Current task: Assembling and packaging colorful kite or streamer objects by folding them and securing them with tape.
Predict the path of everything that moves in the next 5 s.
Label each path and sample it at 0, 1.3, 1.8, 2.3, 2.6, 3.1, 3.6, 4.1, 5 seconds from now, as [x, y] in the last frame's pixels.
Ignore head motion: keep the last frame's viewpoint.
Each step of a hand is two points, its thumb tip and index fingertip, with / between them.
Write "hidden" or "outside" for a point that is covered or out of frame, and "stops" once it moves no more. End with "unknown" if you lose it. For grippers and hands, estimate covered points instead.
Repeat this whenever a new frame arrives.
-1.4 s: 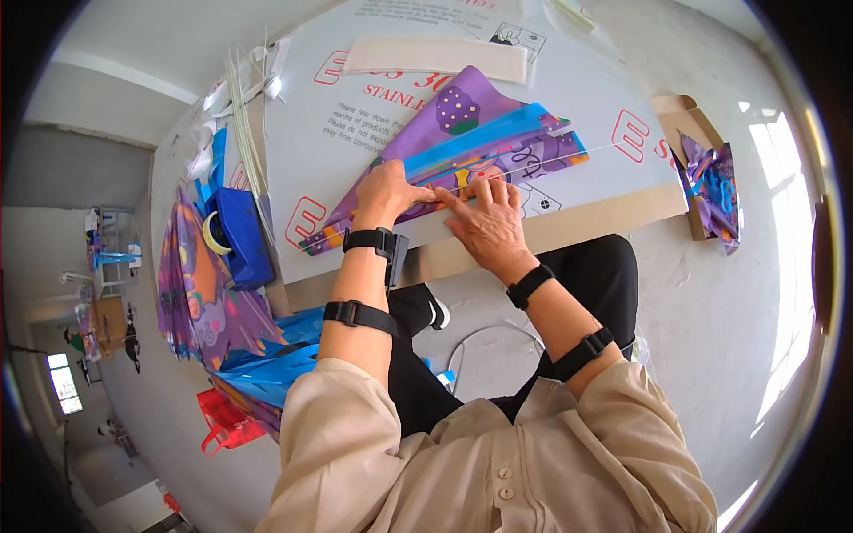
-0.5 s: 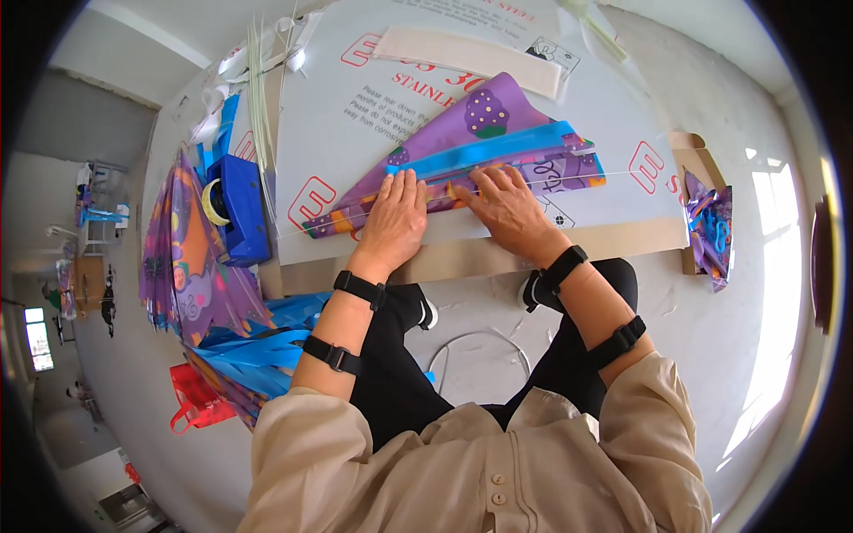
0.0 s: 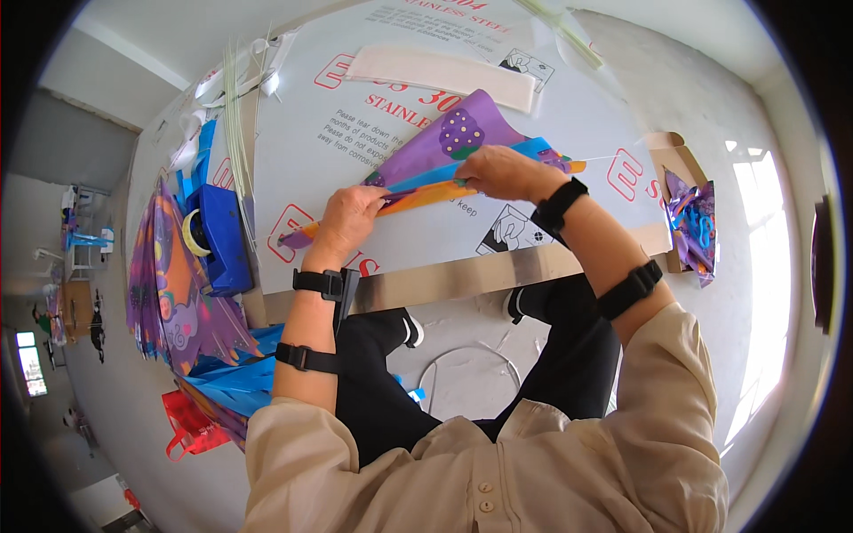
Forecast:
purple patterned kite with blue tails: [440, 173] [440, 181] [437, 181] [432, 174] [400, 163] [450, 146] [413, 171] [406, 161] [96, 234]
clear plastic sleeve: hidden [576, 55] [576, 55] [576, 55] [576, 55] [576, 55] [576, 55] [527, 37] [553, 132]
left hand: [380, 200]/[387, 192] [347, 198]/[344, 192] [410, 201]/[411, 182] [400, 176]/[403, 175] [376, 197]/[361, 183] [457, 222]/[453, 214] [436, 247]/[431, 233] [443, 254]/[435, 238] [184, 360]/[176, 323]
right hand: [469, 186]/[467, 184] [523, 154]/[538, 157] [502, 181]/[488, 168] [485, 166]/[479, 165] [461, 173]/[465, 161] [455, 197]/[456, 208] [522, 94]/[524, 86] [495, 56]/[499, 52] [542, 189]/[544, 190]

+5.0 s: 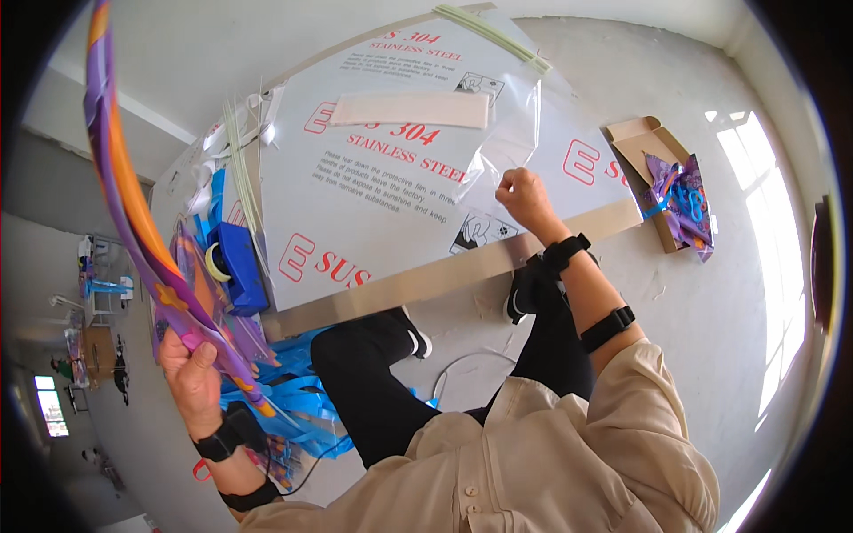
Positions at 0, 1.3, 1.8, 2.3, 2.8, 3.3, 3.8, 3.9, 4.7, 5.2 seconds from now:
purple patterned kite with blue tails: [144, 247] [407, 340] [326, 250] [400, 268] [364, 270] [366, 269] [309, 266] [337, 255] [400, 207] [387, 222]
clear plastic sleeve: [507, 140] [479, 215] [268, 153] [389, 201] [300, 190] [308, 184] [280, 185] [313, 160] [402, 92] [365, 151]
left hand: [210, 341]/[204, 315] [375, 430]/[372, 421] [371, 394]/[362, 388] [420, 326]/[414, 320] [400, 325]/[396, 318] [399, 320]/[399, 316] [349, 361]/[345, 350] [365, 357]/[361, 346] [388, 348]/[385, 338] [397, 254]/[395, 248]
right hand: [503, 191]/[505, 192] [438, 349]/[438, 346] [395, 403]/[392, 404] [430, 274]/[449, 274] [384, 291]/[402, 294] [393, 294]/[408, 304] [457, 165]/[416, 181] [438, 106]/[398, 132] outside [416, 237]/[417, 247]

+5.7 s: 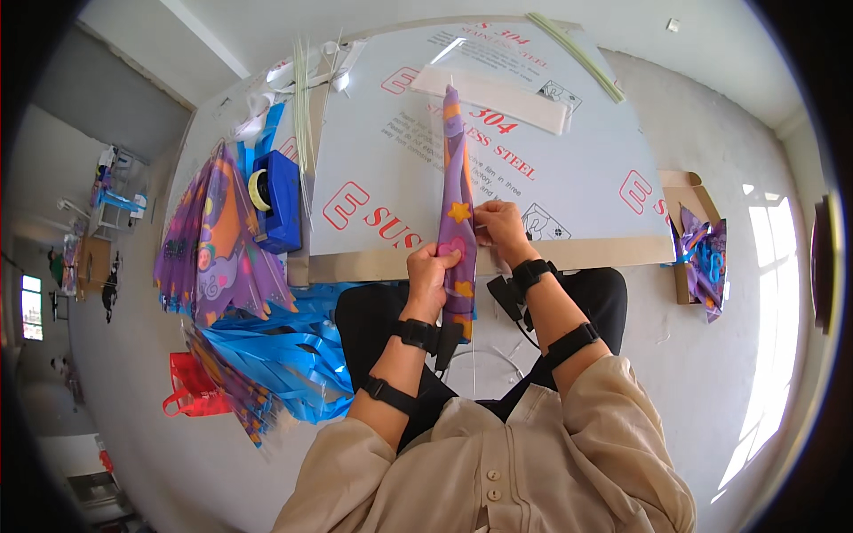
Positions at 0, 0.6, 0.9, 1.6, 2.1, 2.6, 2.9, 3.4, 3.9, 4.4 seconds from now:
purple patterned kite with blue tails: [458, 211] [461, 195] [432, 188] [424, 174] [427, 157] [425, 141] [427, 140] [435, 150] stops
clear plastic sleeve: [457, 133] [462, 135] [440, 129] [423, 150] [427, 150] [427, 144] [430, 153] [439, 179] stops
left hand: [458, 251]/[457, 245] [458, 291]/[468, 297] [446, 294]/[457, 302] [449, 281]/[454, 277] [452, 278]/[452, 275] [439, 261]/[436, 251] [429, 261]/[417, 249] [417, 275]/[422, 275] [423, 267]/[433, 283] [429, 269]/[432, 282]
right hand: [472, 211]/[471, 215] [476, 236]/[470, 246] [447, 215]/[441, 219] [448, 253]/[447, 263] [455, 261]/[458, 273] [459, 270]/[458, 281] [463, 272]/[464, 282] [454, 279]/[449, 269] [439, 280]/[440, 276] [437, 276]/[438, 274]

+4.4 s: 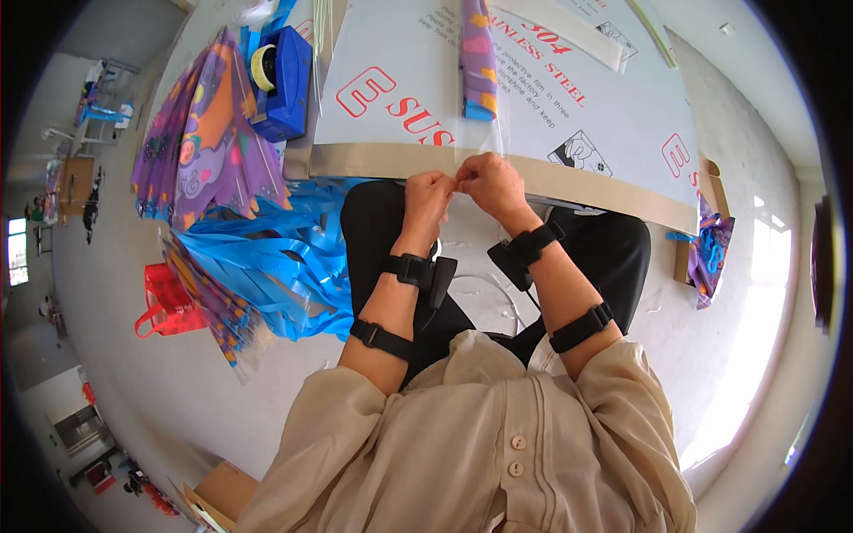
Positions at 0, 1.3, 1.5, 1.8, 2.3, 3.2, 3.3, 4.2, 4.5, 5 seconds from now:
purple patterned kite with blue tails: [477, 53] [473, 54] [470, 54] [474, 55] [481, 54] [479, 60] [478, 61] [474, 41] [470, 45] [195, 59]
clear plastic sleeve: [478, 77] [476, 73] [473, 73] [478, 75] [485, 78] [481, 69] [480, 70] [474, 51] [470, 53] [195, 66]
left hand: [454, 176]/[456, 191] [463, 177]/[463, 195] [460, 181]/[460, 194] [465, 182]/[464, 192] [457, 170]/[464, 157] [469, 174]/[463, 176] [469, 174]/[461, 178] [477, 161]/[444, 130] [491, 141]/[464, 137] [269, 131]/[242, 112]
right hand: [461, 186]/[462, 184] [465, 191]/[473, 189] [471, 191]/[478, 191] [482, 190]/[486, 192] [579, 198]/[579, 197] [508, 173]/[514, 180] [507, 172]/[517, 181] [515, 167]/[528, 161] [479, 194]/[487, 192] [485, 205]/[488, 209]

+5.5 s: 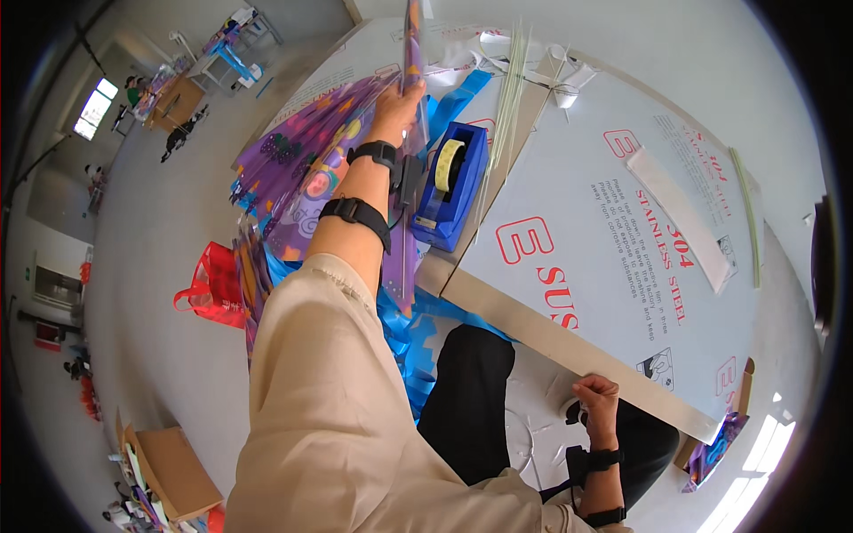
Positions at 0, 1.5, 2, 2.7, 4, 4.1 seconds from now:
purple patterned kite with blue tails: [413, 67] [438, 102] [438, 102] hidden hidden hidden
clear plastic sleeve: [413, 73] [438, 108] [438, 108] hidden hidden hidden
purple patterned kite with blue tails: [320, 167] [536, 314] [609, 390] [541, 311] [658, 354] [690, 416]
left hand: [417, 87]/[406, 89] [529, 461]/[523, 454] [701, 453]/[706, 440] [677, 456]/[683, 439] outside outside
right hand: [574, 385]/[577, 389] [747, 276]/[696, 252] [744, 474]/[743, 441] [648, 464]/[660, 449] unknown

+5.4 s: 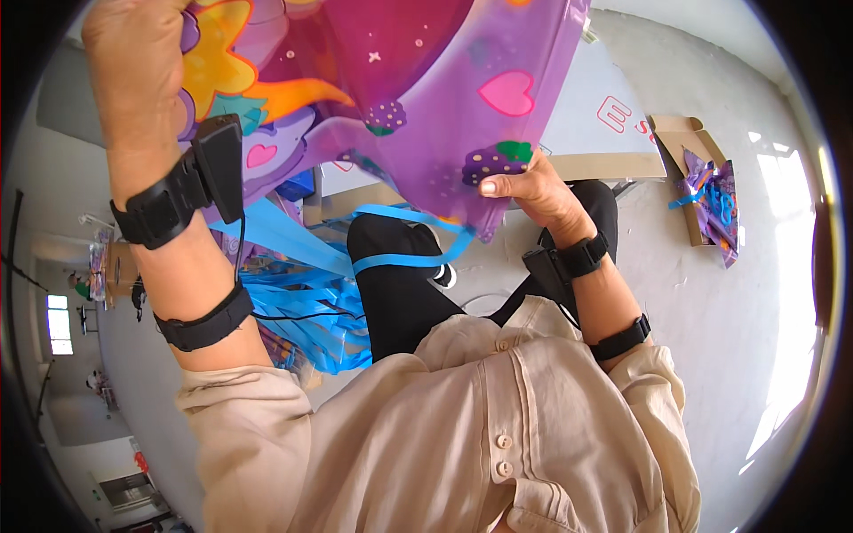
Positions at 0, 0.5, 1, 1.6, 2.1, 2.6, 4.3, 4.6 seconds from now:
purple patterned kite with blue tails: [373, 80] [384, 89] [469, 56] [441, 87] [348, 19] [440, 31] [469, 112] [446, 115]
left hand: outside outside outside [348, 19]/[340, 22] unknown
right hand: [480, 183]/[469, 158] [553, 173]/[548, 166] [620, 123]/[625, 100] [515, 257]/[481, 249] [727, 79]/[719, 68] [718, 136]/[719, 112] outside unknown

